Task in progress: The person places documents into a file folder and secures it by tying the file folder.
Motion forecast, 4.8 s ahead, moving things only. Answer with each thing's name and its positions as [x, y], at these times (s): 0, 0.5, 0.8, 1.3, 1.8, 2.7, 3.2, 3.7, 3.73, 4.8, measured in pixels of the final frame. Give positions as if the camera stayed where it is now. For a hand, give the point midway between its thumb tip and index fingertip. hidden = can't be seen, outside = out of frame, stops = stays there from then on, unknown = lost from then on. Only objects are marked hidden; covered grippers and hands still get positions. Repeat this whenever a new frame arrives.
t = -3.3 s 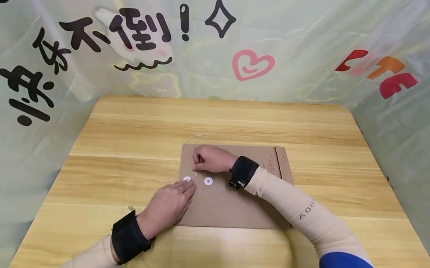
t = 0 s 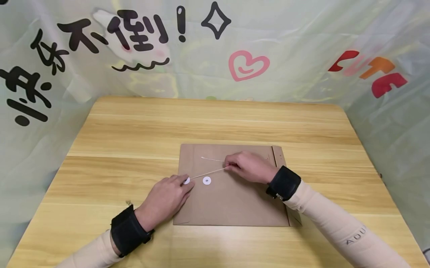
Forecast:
white closure string of the file folder: [223, 167] [225, 177] [227, 188] [224, 193] [225, 188] [228, 185] [227, 174] [221, 165] [220, 164] [191, 164]
left hand: [199, 188] [202, 187] [205, 187] [209, 189] [213, 192] [213, 192] [213, 192] [213, 192] [213, 192] [209, 187]
right hand: [233, 170] [236, 180] [237, 191] [235, 198] [235, 192] [239, 188] [240, 175] [233, 161] [232, 160] [198, 162]

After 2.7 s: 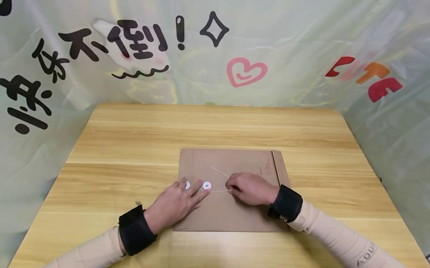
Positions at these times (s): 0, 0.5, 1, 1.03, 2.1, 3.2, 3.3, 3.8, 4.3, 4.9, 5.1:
white closure string of the file folder: [227, 190] [227, 179] [220, 170] [220, 169] [190, 169] [202, 174] [202, 174] [201, 174] [199, 172] [190, 171] [187, 172]
left hand: [212, 198] [212, 197] [212, 197] [212, 197] [209, 192] [208, 178] [207, 179] [205, 176] [202, 173] [192, 172] [189, 172]
right hand: [239, 193] [239, 180] [232, 166] [231, 165] [197, 167] [204, 198] [204, 198] [206, 199] [201, 197] [199, 195] [197, 196]

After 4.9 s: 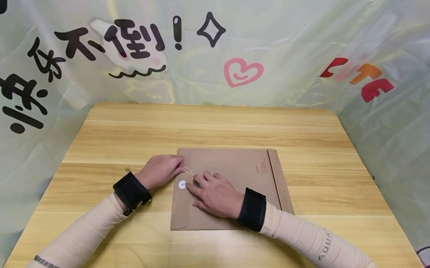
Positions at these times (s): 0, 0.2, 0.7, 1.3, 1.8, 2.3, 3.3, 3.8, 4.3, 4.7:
white closure string of the file folder: [187, 170] [185, 171] [182, 173] [180, 176] [177, 180] [176, 183] [177, 185] [181, 187] [184, 188] [187, 194]
left hand: [190, 171] [186, 171] [180, 172] [178, 176] [177, 181] [177, 185] [177, 190] [186, 194] [192, 198] [195, 207]

